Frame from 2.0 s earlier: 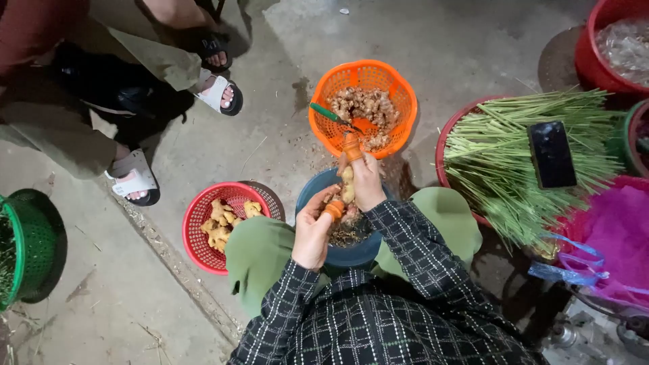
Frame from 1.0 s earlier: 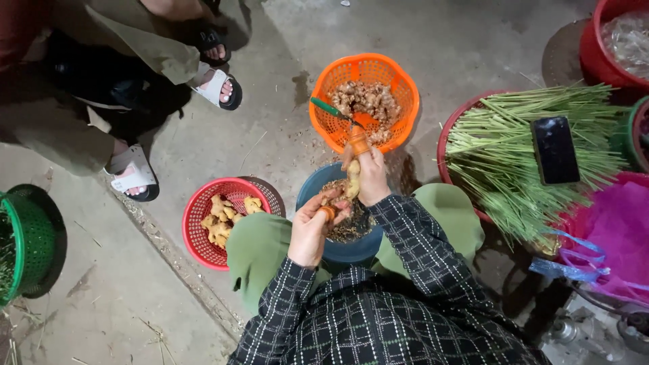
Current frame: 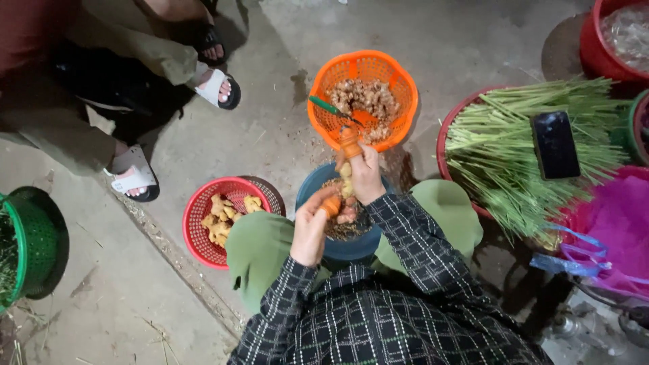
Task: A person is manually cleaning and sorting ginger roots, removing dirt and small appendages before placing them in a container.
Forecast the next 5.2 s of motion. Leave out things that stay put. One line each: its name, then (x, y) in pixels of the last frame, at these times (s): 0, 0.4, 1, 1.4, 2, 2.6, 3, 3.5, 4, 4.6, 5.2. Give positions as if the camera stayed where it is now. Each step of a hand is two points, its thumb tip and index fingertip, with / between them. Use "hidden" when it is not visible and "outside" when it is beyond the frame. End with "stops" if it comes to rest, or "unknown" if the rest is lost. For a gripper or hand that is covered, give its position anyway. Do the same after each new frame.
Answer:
partly peeled ginger root: (347, 180) (348, 183) (312, 186) (309, 185) (306, 181) (302, 178) (305, 182) (305, 184) (305, 180) (302, 184) (305, 190)
left hand: (332, 207)/(340, 188) (320, 204)/(327, 190) (303, 174)/(312, 179) (295, 173)/(304, 175) (285, 160)/(303, 158) (275, 156)/(305, 168) (289, 162)/(308, 171) (283, 167)/(307, 176) (287, 168)/(310, 176) (273, 162)/(297, 179) (282, 165)/(310, 180)
right hand: (350, 140)/(339, 168) (350, 141)/(341, 170) (325, 161)/(314, 158) (335, 181)/(314, 163) (322, 182)/(313, 159) (321, 184)/(316, 174) (332, 200)/(311, 182) (332, 184)/(318, 173) (329, 192)/(316, 177) (335, 199)/(318, 182) (330, 199)/(318, 185)

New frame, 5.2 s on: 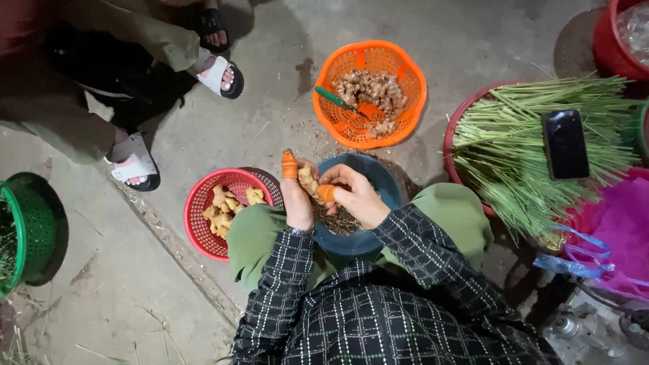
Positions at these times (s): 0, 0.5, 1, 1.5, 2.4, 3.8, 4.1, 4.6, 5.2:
partly peeled ginger root: (309, 185) (308, 179) (309, 180) (306, 177) (309, 179) (303, 189) (306, 185) (341, 181) (336, 191)
left hand: (287, 158)/(315, 174) (285, 152)/(313, 167) (289, 156)/(311, 172) (291, 160)/(308, 169) (289, 161)/(310, 174) (277, 159)/(299, 166) (286, 157)/(298, 160) (323, 184)/(320, 169) (321, 197)/(330, 185)
right hand: (335, 194)/(322, 180) (338, 194)/(324, 176) (332, 194)/(322, 176) (325, 198)/(324, 176) (332, 196)/(319, 181) (337, 202)/(315, 185) (340, 190)/(321, 179) (357, 147)/(332, 167) (339, 163)/(327, 186)

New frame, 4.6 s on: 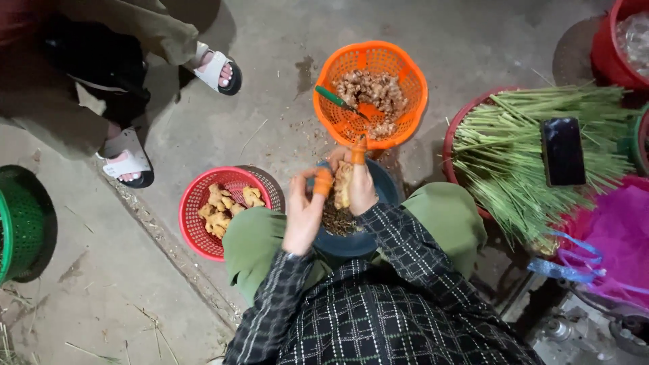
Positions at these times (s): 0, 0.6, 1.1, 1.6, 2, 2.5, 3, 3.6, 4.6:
partly peeled ginger root: (343, 185) (338, 194) (337, 193) (333, 195) (334, 196) (338, 196) (341, 192) (340, 194) (312, 183)
left hand: (324, 187)/(321, 171) (322, 200)/(331, 188) (324, 211)/(324, 185) (323, 211)/(329, 196) (320, 209)/(323, 191) (333, 206)/(330, 187) (330, 210)/(324, 184) (340, 210)/(331, 181) (296, 169)/(297, 166)
right hand: (359, 150)/(334, 169) (342, 166)/(328, 188) (341, 163)/(331, 189) (329, 170)/(325, 195) (332, 165)/(327, 191) (342, 164)/(330, 196) (346, 158)/(332, 192) (348, 162)/(337, 193) (330, 205)/(321, 181)

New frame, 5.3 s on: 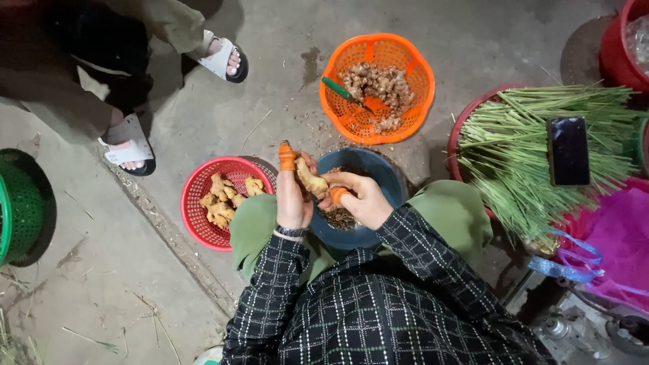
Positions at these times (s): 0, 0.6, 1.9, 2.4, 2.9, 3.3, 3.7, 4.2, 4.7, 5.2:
partly peeled ginger root: (310, 178) (311, 176) (305, 179) (305, 177) (310, 173) (307, 174) (307, 164) (313, 151) (335, 161) (330, 142)
left hand: (283, 147)/(306, 160) (289, 149)/(313, 165) (276, 152)/(302, 165) (269, 149)/(303, 164) (281, 147)/(304, 157) (278, 146)/(301, 155) (275, 142)/(303, 148) (277, 127)/(318, 148) (321, 133)/(337, 134) (313, 155)/(321, 143)
right hand: (342, 195)/(325, 176) (329, 197)/(320, 174) (336, 197)/(321, 175) (348, 197)/(323, 176) (326, 193)/(321, 167) (330, 191)/(323, 166) (327, 183)/(325, 155) (337, 171)/(334, 146) (355, 144)/(342, 154) (338, 120)/(341, 143)

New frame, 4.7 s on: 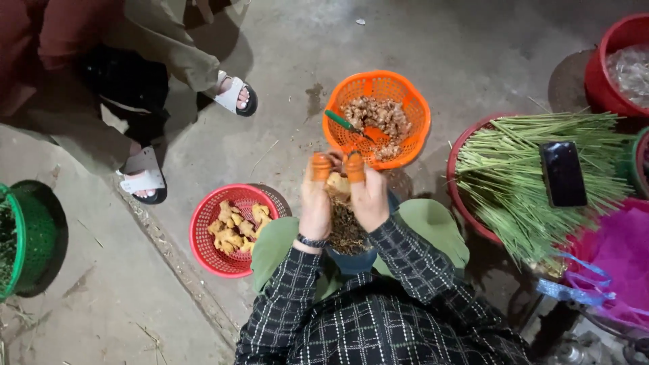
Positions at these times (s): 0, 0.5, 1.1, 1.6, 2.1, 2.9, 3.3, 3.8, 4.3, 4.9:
partly peeled ginger root: (338, 185) (332, 168) (337, 171) (333, 170) (327, 166) (327, 164) (329, 171) (328, 168) (329, 176) (327, 170)
left hand: (324, 159)/(339, 159) (317, 180)/(324, 168) (315, 183)/(326, 170) (313, 174)/(321, 165) (322, 177)/(323, 164) (320, 186)/(319, 169) (319, 193)/(320, 172) (318, 181)/(324, 170) (315, 197)/(321, 174) (325, 189)/(323, 175)
right hand: (356, 169)/(344, 179) (339, 148)/(343, 169) (349, 144)/(353, 170) (347, 158)/(344, 171) (341, 162)/(333, 181) (340, 156)/(332, 167) (347, 161)/(337, 168) stops

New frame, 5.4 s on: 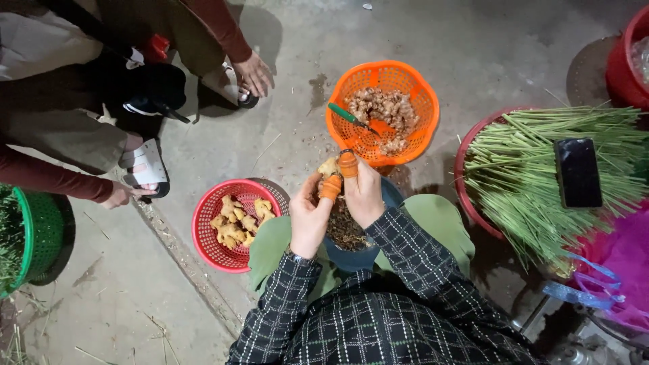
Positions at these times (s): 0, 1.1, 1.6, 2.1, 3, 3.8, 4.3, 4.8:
partly peeled ginger root: (331, 168) (334, 173) (335, 175) (337, 174) (341, 176) (336, 184) stops
left hand: (328, 192)/(319, 171) (321, 187)/(322, 174) (322, 189)/(328, 175) (320, 195)/(325, 178) (337, 196)/(331, 175) (320, 197)/(327, 179) (327, 202)/(328, 183) (324, 203)/(328, 178)
right hand: (350, 162)/(342, 166) (353, 163)/(347, 171) (356, 163)/(350, 173) (357, 158)/(351, 174) (353, 150)/(340, 172) (344, 165)/(335, 186) (343, 168)/(335, 169) (343, 166)/(339, 188)

